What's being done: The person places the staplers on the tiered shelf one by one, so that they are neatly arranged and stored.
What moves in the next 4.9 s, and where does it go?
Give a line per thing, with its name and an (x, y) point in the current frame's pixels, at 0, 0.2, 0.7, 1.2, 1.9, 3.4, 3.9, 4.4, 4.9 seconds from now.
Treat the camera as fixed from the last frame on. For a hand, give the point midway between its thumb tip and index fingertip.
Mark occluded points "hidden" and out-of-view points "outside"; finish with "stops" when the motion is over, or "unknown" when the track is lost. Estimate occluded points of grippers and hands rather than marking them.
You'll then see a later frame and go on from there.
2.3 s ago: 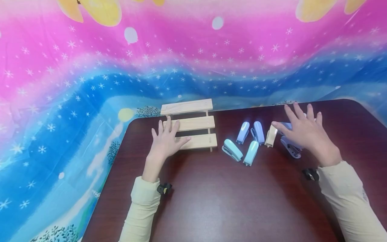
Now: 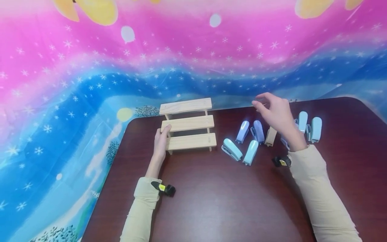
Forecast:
lavender mini stapler: (242, 132) (242, 132) (242, 132) (239, 126) (244, 119) (221, 131) (227, 127) (226, 105) (212, 98)
right hand: (257, 100) (248, 105) (234, 122) (236, 127) (245, 118) (228, 134) (231, 126) (231, 99) (217, 90)

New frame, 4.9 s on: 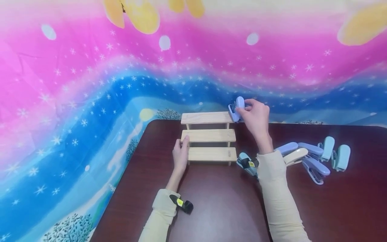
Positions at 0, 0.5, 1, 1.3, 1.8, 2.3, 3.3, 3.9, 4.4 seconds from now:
lavender mini stapler: (237, 110) (228, 108) stops
lavender mini stapler: (287, 149) (287, 149) (287, 149) (287, 149) (287, 149) (287, 149) (278, 152) (269, 145) (266, 130)
right hand: (243, 103) (231, 105) (236, 100) (262, 101) (295, 112) (296, 138) (276, 145) (273, 144) (273, 127)

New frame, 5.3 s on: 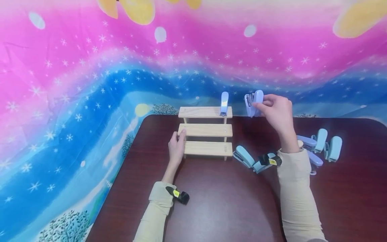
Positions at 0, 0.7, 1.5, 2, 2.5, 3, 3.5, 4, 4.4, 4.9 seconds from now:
lavender mini stapler: (255, 104) (239, 98) (218, 91) (207, 99) (206, 102) stops
right hand: (259, 100) (242, 93) (220, 89) (209, 99) (207, 103) (216, 98) (255, 109) (281, 118) (294, 123) (303, 125)

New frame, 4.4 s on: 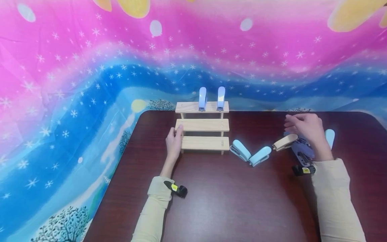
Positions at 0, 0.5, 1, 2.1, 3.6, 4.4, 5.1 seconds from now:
lavender mini stapler: (295, 134) (295, 134) (295, 134) (289, 135) (286, 127) (288, 124) (290, 121)
right hand: (289, 117) (298, 120) (296, 128) (298, 127) (292, 127) (295, 124) (296, 116)

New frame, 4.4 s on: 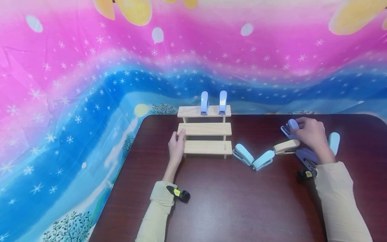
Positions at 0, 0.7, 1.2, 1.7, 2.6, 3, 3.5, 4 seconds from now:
lavender mini stapler: (290, 128) (292, 125) (288, 120) (288, 117) (277, 112) (272, 110) (264, 106) (250, 106)
right hand: (298, 126) (299, 119) (296, 113) (296, 110) (285, 104) (279, 101) (272, 98) (256, 98)

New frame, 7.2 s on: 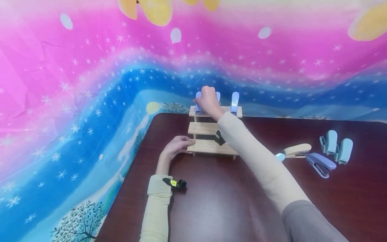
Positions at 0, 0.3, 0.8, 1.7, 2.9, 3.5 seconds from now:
right hand: (198, 100) (200, 98) (240, 106) (304, 120) (312, 135) (304, 144)

